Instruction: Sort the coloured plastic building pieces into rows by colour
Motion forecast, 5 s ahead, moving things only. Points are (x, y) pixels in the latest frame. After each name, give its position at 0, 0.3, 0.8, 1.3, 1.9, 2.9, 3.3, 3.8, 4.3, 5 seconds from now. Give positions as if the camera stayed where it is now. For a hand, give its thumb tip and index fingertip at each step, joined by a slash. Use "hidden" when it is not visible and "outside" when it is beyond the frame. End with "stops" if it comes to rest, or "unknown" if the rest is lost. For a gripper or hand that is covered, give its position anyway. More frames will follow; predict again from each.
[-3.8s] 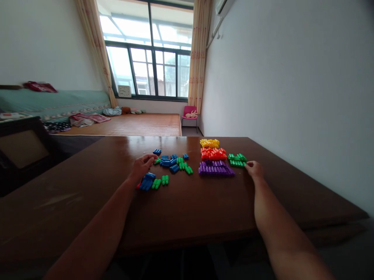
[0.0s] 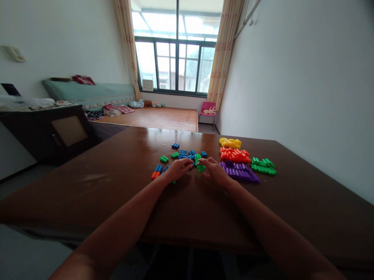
green building piece: (200, 168) (198, 164) (251, 150) (262, 163) hidden hidden hidden hidden hidden hidden
green building piece: (201, 163) (201, 163) (201, 163) (201, 163) (199, 169) (273, 163) hidden hidden hidden hidden
green building piece: (198, 157) (198, 157) (198, 157) (198, 157) (198, 157) (198, 157) (198, 157) (198, 158) (216, 151) (269, 164)
left hand: (193, 166)/(194, 165) (196, 168)/(195, 164) (195, 167)/(195, 163) (191, 161)/(191, 159) (190, 163)/(192, 162) (190, 163)/(190, 162) (187, 160)/(189, 160) (184, 162)/(187, 161) (183, 161)/(186, 160) (179, 156)/(181, 155)
right hand: (203, 172)/(197, 162) (198, 172)/(195, 159) (251, 156)/(250, 148) (263, 163)/(258, 157) (201, 173)/(198, 167) (267, 160)/(275, 162) (247, 151)/(246, 149) (202, 161)/(195, 156) (214, 155)/(217, 151) (273, 161)/(276, 167)

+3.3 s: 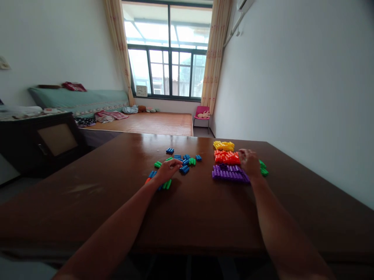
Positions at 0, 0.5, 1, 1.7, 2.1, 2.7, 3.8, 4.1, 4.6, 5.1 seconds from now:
green building piece: (192, 162) (192, 163) (209, 155) (261, 165) hidden hidden hidden hidden hidden hidden
green building piece: (158, 165) (158, 165) (158, 165) (158, 165) (158, 165) (158, 167) (267, 161) hidden hidden hidden
left hand: (181, 165)/(182, 164) (178, 167)/(181, 166) (177, 166)/(180, 165) (173, 161)/(175, 160) (157, 158)/(161, 154) (159, 171)/(159, 166) (179, 159)/(180, 158) (173, 157)/(174, 156) (170, 164)/(173, 160) (174, 167)/(176, 161)
right hand: (239, 154)/(239, 151) (197, 165)/(189, 160) (208, 159)/(210, 155) (264, 162)/(267, 167) (271, 162)/(267, 160) (259, 158)/(254, 156) (264, 161)/(267, 155) unknown

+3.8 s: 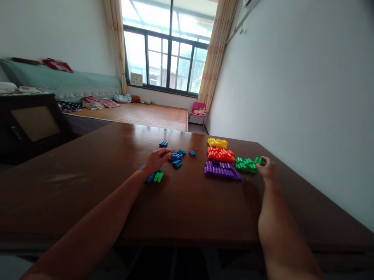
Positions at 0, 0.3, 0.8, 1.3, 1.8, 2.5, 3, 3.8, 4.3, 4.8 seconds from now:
green building piece: hidden hidden hidden (166, 156) (193, 169) (246, 158) hidden hidden hidden hidden
green building piece: (158, 177) (158, 177) (158, 177) (158, 177) (158, 177) (158, 177) (158, 177) (178, 168) (182, 169) (254, 154)
left hand: (173, 154)/(174, 153) (167, 150)/(168, 150) (163, 158)/(167, 154) (167, 161)/(170, 156) (187, 174)/(192, 166) (163, 153)/(167, 152) (159, 160)/(163, 158) (179, 174)/(183, 164) (180, 177)/(184, 165) (175, 170)/(178, 169)

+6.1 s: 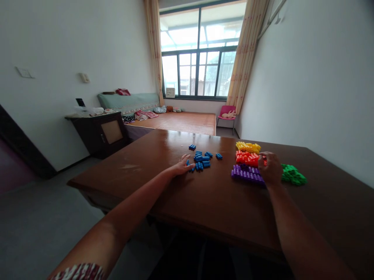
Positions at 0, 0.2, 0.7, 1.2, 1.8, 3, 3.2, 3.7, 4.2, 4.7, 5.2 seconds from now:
orange building piece: (182, 165) (183, 165) (181, 167) (193, 163) (248, 151) hidden hidden hidden hidden hidden hidden
blue building piece: hidden hidden hidden (196, 156) (196, 156) (284, 176) (300, 193) (297, 191) stops
blue building piece: hidden hidden hidden hidden (207, 163) (207, 163) (207, 163) (207, 163) (207, 163) (217, 174) (321, 198)
left hand: (195, 165)/(191, 157) (191, 156)/(191, 155) (188, 157)/(189, 155) (192, 155)/(194, 155) (188, 156)/(190, 159) (187, 156)/(188, 157) (186, 155)/(187, 156) (184, 159)/(186, 158) stops
right hand: (262, 157)/(260, 153) (254, 157)/(253, 153) (195, 168)/(196, 166) (194, 162)/(193, 165) (249, 150)/(254, 152) (294, 175)/(289, 180) (314, 191)/(307, 195) (289, 191)/(300, 190) (220, 172)/(218, 163) (217, 178)/(216, 172) (318, 202)/(321, 193)

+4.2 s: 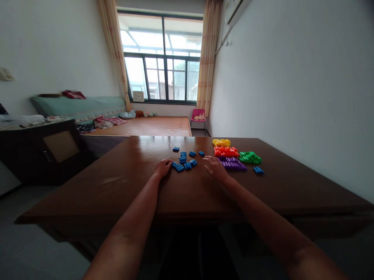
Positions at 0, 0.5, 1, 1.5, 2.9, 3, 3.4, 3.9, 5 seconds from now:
blue building piece: (193, 163) (203, 169) (271, 170) (262, 170) stops
blue building piece: (188, 166) (188, 166) (188, 166) (188, 166) (269, 169) stops
blue building piece: hidden (183, 159) (183, 159) (183, 159) (183, 159) (183, 159) (183, 159) (183, 161) (204, 163)
right hand: (206, 166)/(203, 159) (204, 172)/(202, 167) (269, 173)/(270, 166) (271, 169)/(270, 161) (273, 166)/(274, 169) (275, 166)/(274, 169) (273, 165)/(273, 163) (185, 163)/(180, 159) (206, 165)/(206, 163)

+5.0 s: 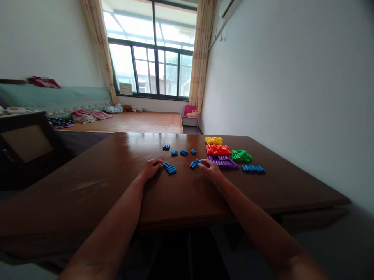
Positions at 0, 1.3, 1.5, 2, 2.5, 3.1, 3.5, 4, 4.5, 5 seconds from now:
blue building piece: (183, 152) (183, 152) (183, 154) (180, 160) (190, 159) (248, 166) hidden hidden hidden hidden
blue building piece: (193, 166) (193, 165) (193, 165) (193, 165) (193, 165) (193, 165) (193, 165) (193, 166) (217, 170) (256, 163)
right hand: (199, 165)/(198, 163) (193, 164)/(190, 160) (185, 156)/(182, 152) (179, 163)/(178, 160) (190, 164)/(188, 156) (247, 168)/(248, 163) (239, 164)/(237, 158) (198, 169)/(189, 164) (218, 171)/(219, 168) (253, 163)/(255, 162)

